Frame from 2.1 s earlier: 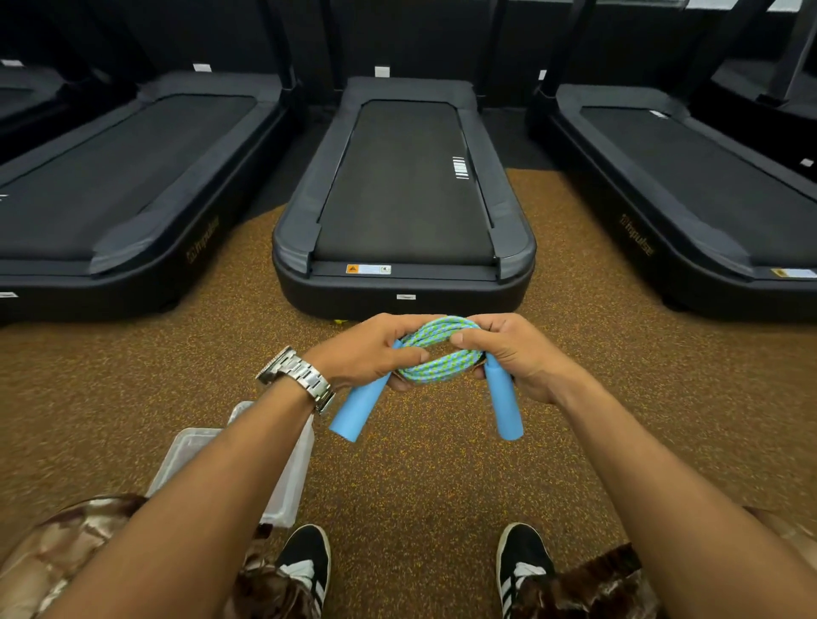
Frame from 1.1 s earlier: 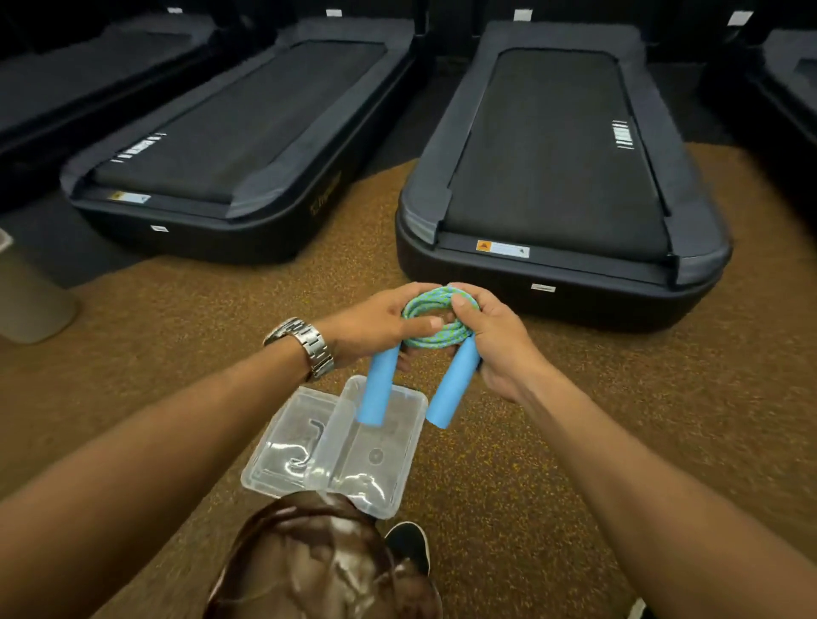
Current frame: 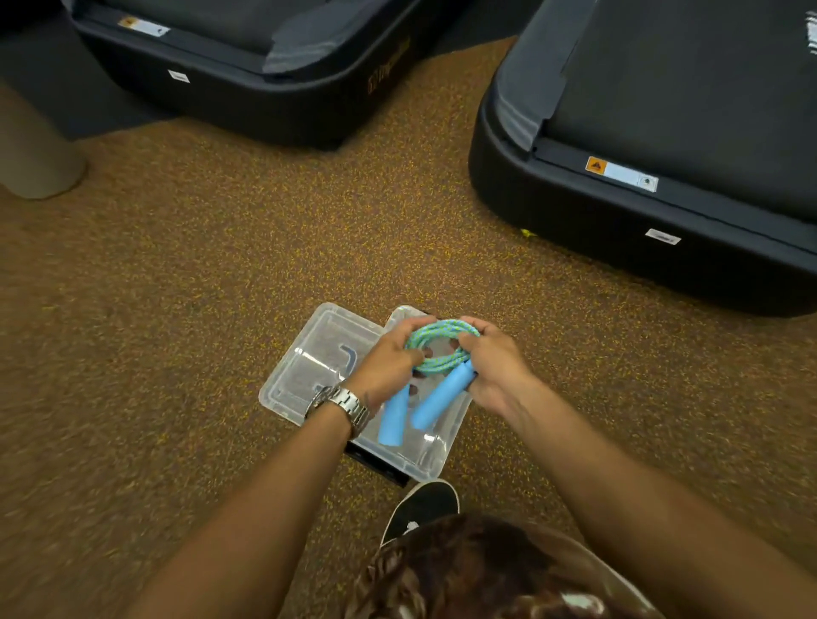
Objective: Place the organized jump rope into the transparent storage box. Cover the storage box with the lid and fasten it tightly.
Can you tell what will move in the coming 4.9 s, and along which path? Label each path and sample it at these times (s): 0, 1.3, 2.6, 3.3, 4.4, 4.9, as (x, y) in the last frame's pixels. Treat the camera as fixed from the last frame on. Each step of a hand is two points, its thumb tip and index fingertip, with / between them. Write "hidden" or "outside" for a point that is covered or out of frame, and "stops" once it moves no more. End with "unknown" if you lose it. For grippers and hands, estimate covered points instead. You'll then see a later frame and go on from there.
green jump rope with blue handles: (434, 365) (417, 394) stops
clear plastic lid with black handle: (327, 365) (327, 365) (327, 365) (327, 367) (326, 359) (318, 335)
left hand: (422, 355)/(438, 323) (401, 383)/(398, 365) (392, 375)/(394, 371) (326, 376)/(324, 363) (331, 375)/(320, 368) (273, 350)/(266, 355)
right hand: (458, 345)/(455, 323) (429, 383)/(415, 369) (411, 354)/(404, 351) (356, 324)/(355, 315) (355, 326)/(365, 323) (353, 297)/(350, 300)

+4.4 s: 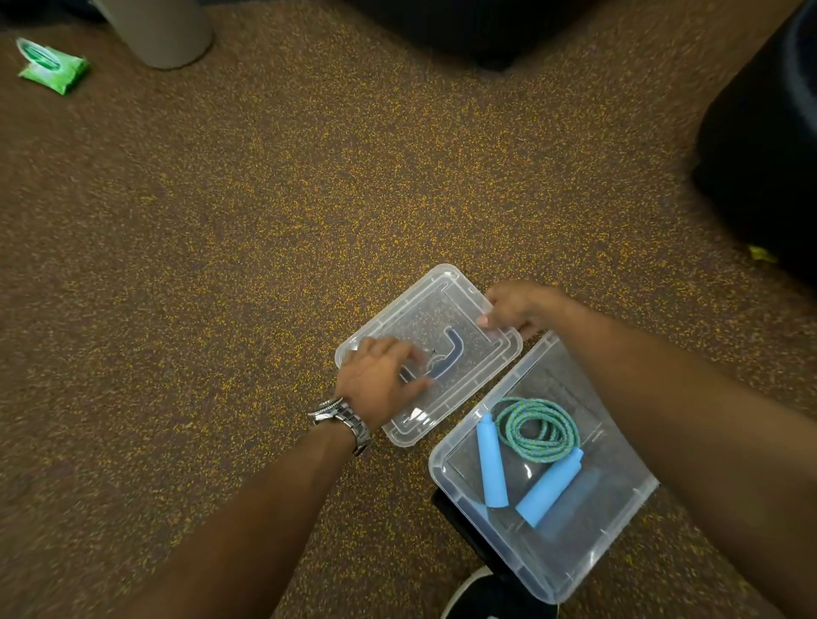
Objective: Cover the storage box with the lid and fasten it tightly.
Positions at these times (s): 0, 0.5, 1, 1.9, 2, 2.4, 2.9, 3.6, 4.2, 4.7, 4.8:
clear plastic lid with black handle: (430, 354) (431, 323) (490, 307) (562, 421) (568, 439) (587, 463) (569, 458) (555, 460) (557, 460) stops
left hand: (434, 380)/(421, 365) (371, 326)/(360, 327) (404, 338)/(398, 343) (537, 413)/(480, 330) (535, 426)/(475, 328) (502, 416)/(496, 384) (486, 419)/(480, 383) (471, 423)/(471, 399) (498, 417)/(546, 367) (555, 410)/(562, 395) (553, 414)/(569, 387)
right hand: (478, 322)/(489, 319) (490, 286)/(484, 289) (627, 194)/(585, 257) (654, 355)/(641, 323) (661, 370)/(651, 341) (667, 371)/(664, 359) (653, 386)/(644, 368) (627, 386)/(622, 363) (626, 393)/(640, 380) (650, 399)/(657, 383) (653, 393)/(664, 383)

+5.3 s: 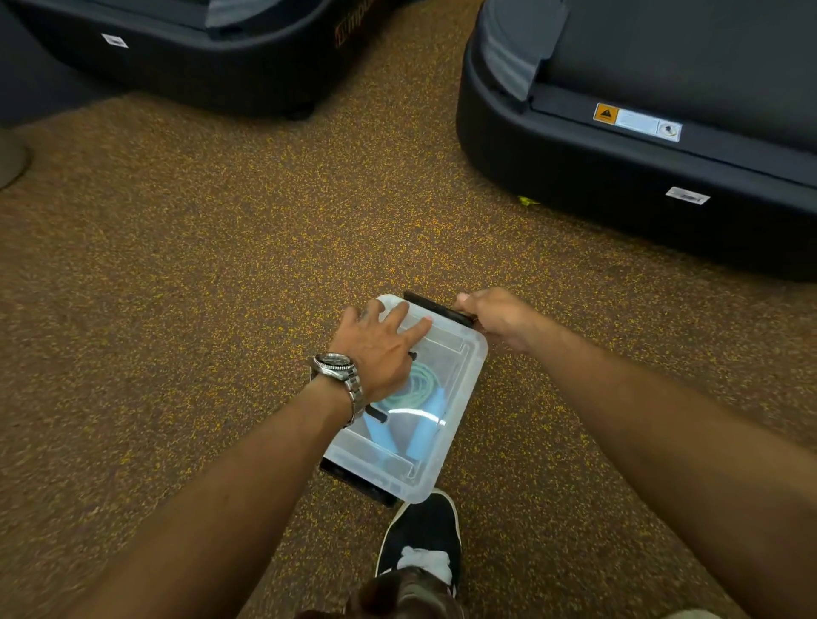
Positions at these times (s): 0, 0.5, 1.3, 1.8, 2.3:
left hand: (412, 348)/(429, 308) (412, 351)/(426, 310) (440, 392)/(430, 311) (438, 393)/(426, 315) (436, 395)/(409, 336)
right hand: (458, 297)/(453, 314) (452, 316)/(446, 311) (451, 322)/(447, 309) (446, 318)/(445, 309) (444, 327)/(436, 305)

